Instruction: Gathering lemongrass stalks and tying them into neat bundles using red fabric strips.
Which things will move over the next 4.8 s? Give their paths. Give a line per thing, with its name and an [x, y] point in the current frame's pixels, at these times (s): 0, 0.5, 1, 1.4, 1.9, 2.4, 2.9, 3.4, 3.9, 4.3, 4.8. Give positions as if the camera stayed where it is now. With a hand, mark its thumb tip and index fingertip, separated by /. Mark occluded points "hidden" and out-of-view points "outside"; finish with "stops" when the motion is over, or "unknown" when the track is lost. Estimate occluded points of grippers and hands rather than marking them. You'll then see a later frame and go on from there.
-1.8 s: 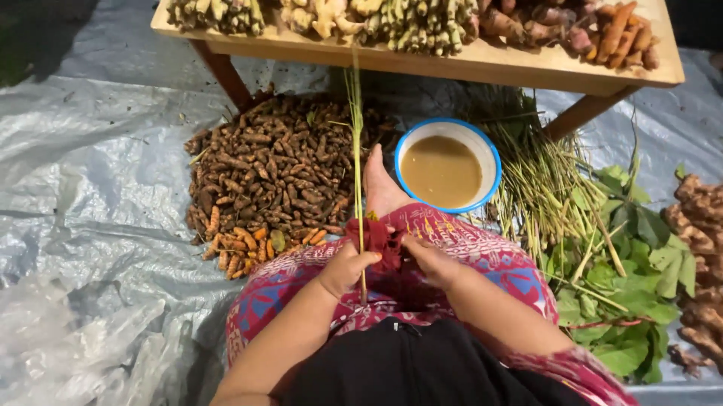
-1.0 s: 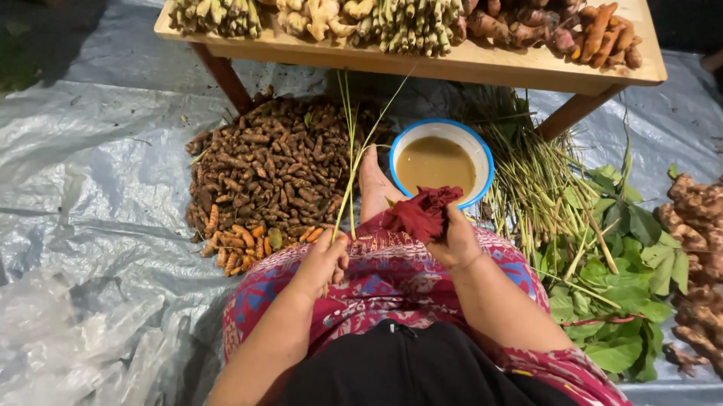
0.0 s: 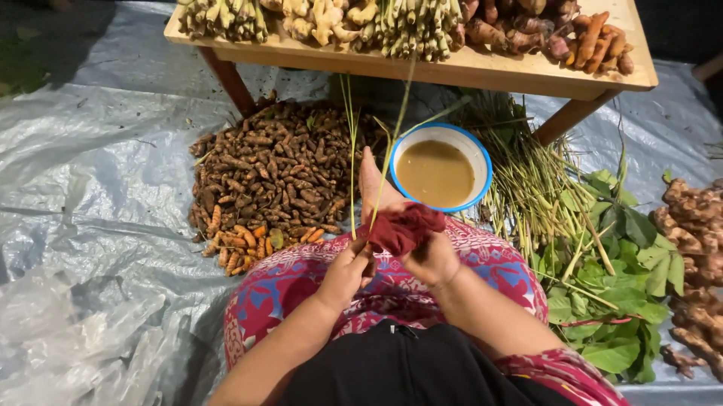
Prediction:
long lemongrass stalk: [384, 171] [401, 197] [423, 262] [364, 269] [405, 237] [411, 288] [362, 281] [436, 287] [325, 283] [331, 256] [409, 277]
dark red cloth: [402, 228] [375, 242] [484, 197] [598, 201] [393, 270] [458, 229] [600, 221] [377, 332] [505, 225] [500, 240] [528, 211]
left hand: [368, 245]/[376, 251] [377, 260]/[381, 272] [358, 322]/[357, 335] [316, 331]/[320, 343] [362, 308]/[368, 318] [348, 351]/[348, 366] [306, 354]/[310, 365] [349, 332]/[341, 325] [251, 342]/[250, 337] [280, 312]/[275, 311] [337, 326]/[326, 321]
right hand: [411, 209]/[396, 193] [385, 236]/[383, 224] [496, 197]/[490, 191] [608, 212]/[599, 202] [417, 269]/[395, 256] [473, 226]/[455, 213] [602, 224]/[618, 210] [383, 324]/[362, 301] [505, 224]/[502, 229] [490, 245]/[483, 235] [399, 303]/[390, 292]

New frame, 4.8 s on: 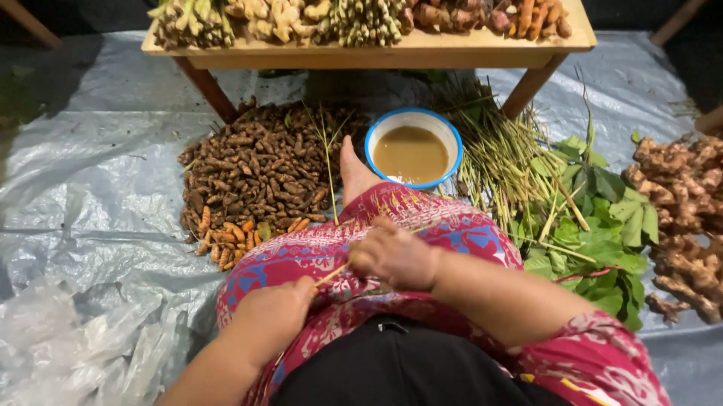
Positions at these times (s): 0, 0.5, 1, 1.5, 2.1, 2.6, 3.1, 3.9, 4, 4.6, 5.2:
long lemongrass stalk: [373, 248] [277, 239] [342, 175] [292, 202] [268, 208] [256, 210] [250, 205] [265, 208] [256, 207] [262, 200] [248, 213]
dark red cloth: [469, 174] [493, 160] [354, 239] [343, 258] [361, 275] [381, 234] [338, 262] [375, 280] [376, 278] [343, 271] [370, 292]
left hand: [311, 301]/[302, 299] [228, 305]/[232, 308] [341, 251]/[352, 261] [322, 219]/[337, 225] [249, 198]/[271, 219] [235, 193]/[260, 207] [240, 197]/[264, 207] [250, 200]/[267, 205] [242, 200]/[259, 203] [267, 206]/[284, 210] [225, 198]/[242, 201]
right hand: [363, 271]/[353, 260] [496, 162]/[495, 161] [365, 246]/[346, 212] [343, 260]/[334, 243] [366, 277]/[347, 264] [378, 240]/[364, 222] [342, 266]/[329, 253] [367, 275]/[357, 267] [374, 275]/[365, 272] [338, 275]/[334, 270] [369, 281]/[363, 275]

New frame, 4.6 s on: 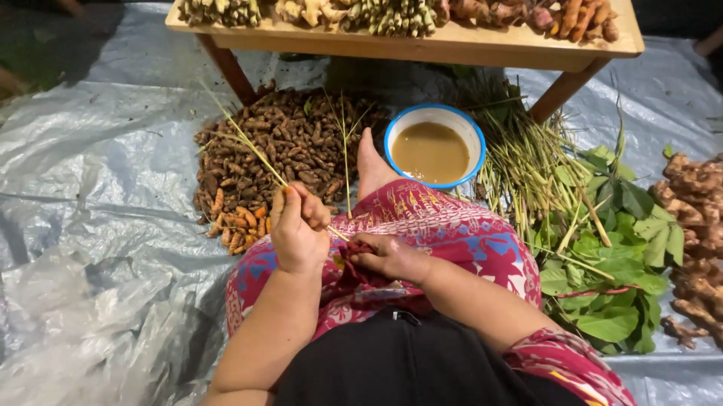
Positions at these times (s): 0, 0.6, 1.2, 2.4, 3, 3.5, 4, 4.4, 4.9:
long lemongrass stalk: [282, 183] [267, 195] [282, 189] [288, 181] [302, 180] [298, 182] [373, 252] [409, 248] [290, 202]
dark red cloth: [359, 261] [385, 283] [354, 261] [368, 270] [369, 256] [390, 252] [387, 227] [469, 197] [501, 188]
left hand: [287, 190]/[305, 195] [245, 179]/[262, 183] [280, 188]/[296, 195] [284, 181]/[299, 192] [338, 208]/[353, 216] [303, 191]/[314, 201] [378, 254]/[377, 263] [350, 290]/[347, 304] [303, 232]/[305, 228]
right hand: [353, 264]/[349, 259] [385, 273]/[379, 266] [350, 258]/[342, 255] [360, 268]/[356, 266] [364, 264]/[364, 250] [387, 250]/[381, 244] [396, 218]/[393, 204] [490, 180]/[480, 183] [512, 181]/[510, 183]

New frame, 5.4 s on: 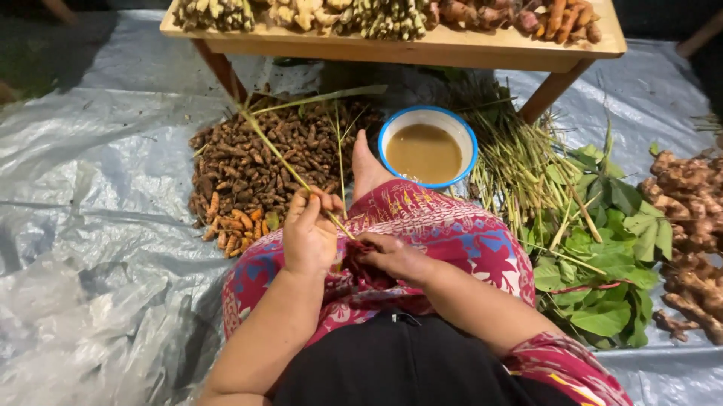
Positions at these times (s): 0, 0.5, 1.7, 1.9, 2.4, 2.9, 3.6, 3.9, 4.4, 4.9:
long lemongrass stalk: [297, 177] [302, 168] [336, 265] [297, 209] [389, 187] [399, 191] [393, 249] [333, 239] [385, 200] [391, 241]
dark red cloth: [359, 259] [370, 261] [530, 182] [516, 173] [423, 206] [387, 219] [505, 169] [544, 183] [378, 231] [447, 186]
left hand: [312, 193]/[316, 192] [332, 211]/[340, 198] [282, 310]/[289, 316] [270, 286]/[279, 288] [360, 244]/[368, 245] [376, 250]/[380, 257] [318, 308]/[321, 317] [296, 294]/[303, 299] [361, 263]/[365, 267] [340, 293]/[343, 303]
right hand: [362, 263]/[350, 249] [369, 261]/[361, 251] [545, 173]/[534, 164] [534, 163]/[524, 145] [448, 181]/[428, 188] [381, 225]/[380, 225] [512, 168]/[511, 164] [568, 177]/[553, 168] [385, 238]/[378, 216] [459, 177]/[457, 166]

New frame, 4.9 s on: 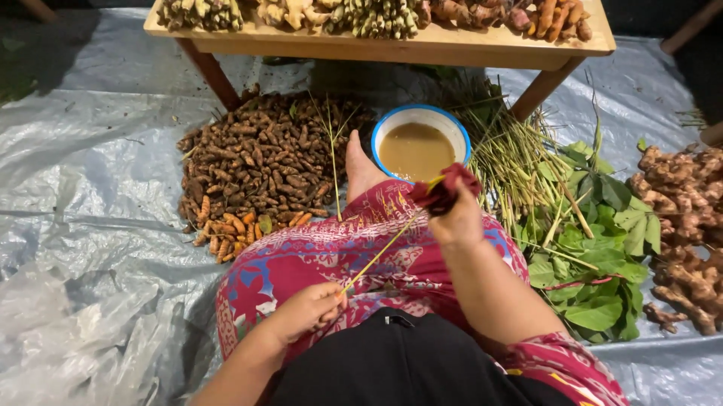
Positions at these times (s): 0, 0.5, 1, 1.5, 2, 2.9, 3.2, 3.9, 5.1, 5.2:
long lemongrass stalk: [390, 245] [332, 254] [357, 193] [310, 209] [278, 197] [255, 153] [276, 150] [251, 82] outside outside
dark red cloth: [444, 189] [529, 167] [375, 224] [353, 245] [366, 255] [385, 231] [369, 215] [378, 221] [387, 199] [386, 197]
left hand: [339, 298]/[342, 307] [287, 308]/[293, 314] [348, 249]/[355, 250] [341, 225]/[349, 221] [285, 185]/[312, 210] [299, 181]/[313, 190] [321, 181]/[332, 193] [306, 118]/[318, 125] outside outside
right hand: [456, 181]/[454, 170] [548, 163]/[540, 154] [370, 231]/[377, 214] [347, 256]/[349, 255] [360, 268]/[362, 269] [377, 239]/[378, 240] [363, 233]/[360, 229] [365, 220]/[379, 229] [389, 192]/[383, 193] [390, 192]/[383, 193]

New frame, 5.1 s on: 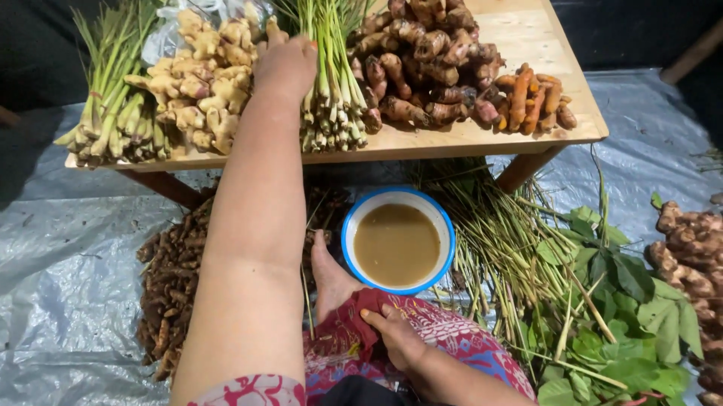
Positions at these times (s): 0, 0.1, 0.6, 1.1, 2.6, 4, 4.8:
thin lemongrass stalk with forked leaves: [305, 288] [305, 288] [305, 288] [303, 253] [393, 363] [378, 385] [355, 338]
dark red cloth: [364, 320] [363, 317] [358, 319] [361, 316] [437, 293] [424, 308] [346, 375]
left hand: [311, 43]/[307, 37] [308, 50]/[307, 42] [293, 267]/[294, 272] [307, 292]/[308, 294] outside outside [335, 403]/outside
right hand: [365, 313]/[359, 311] [365, 313]/[360, 310] [370, 307]/[363, 301] [371, 302]/[372, 293] [459, 281]/[447, 277] [437, 297]/[432, 284] [360, 369]/[347, 342]

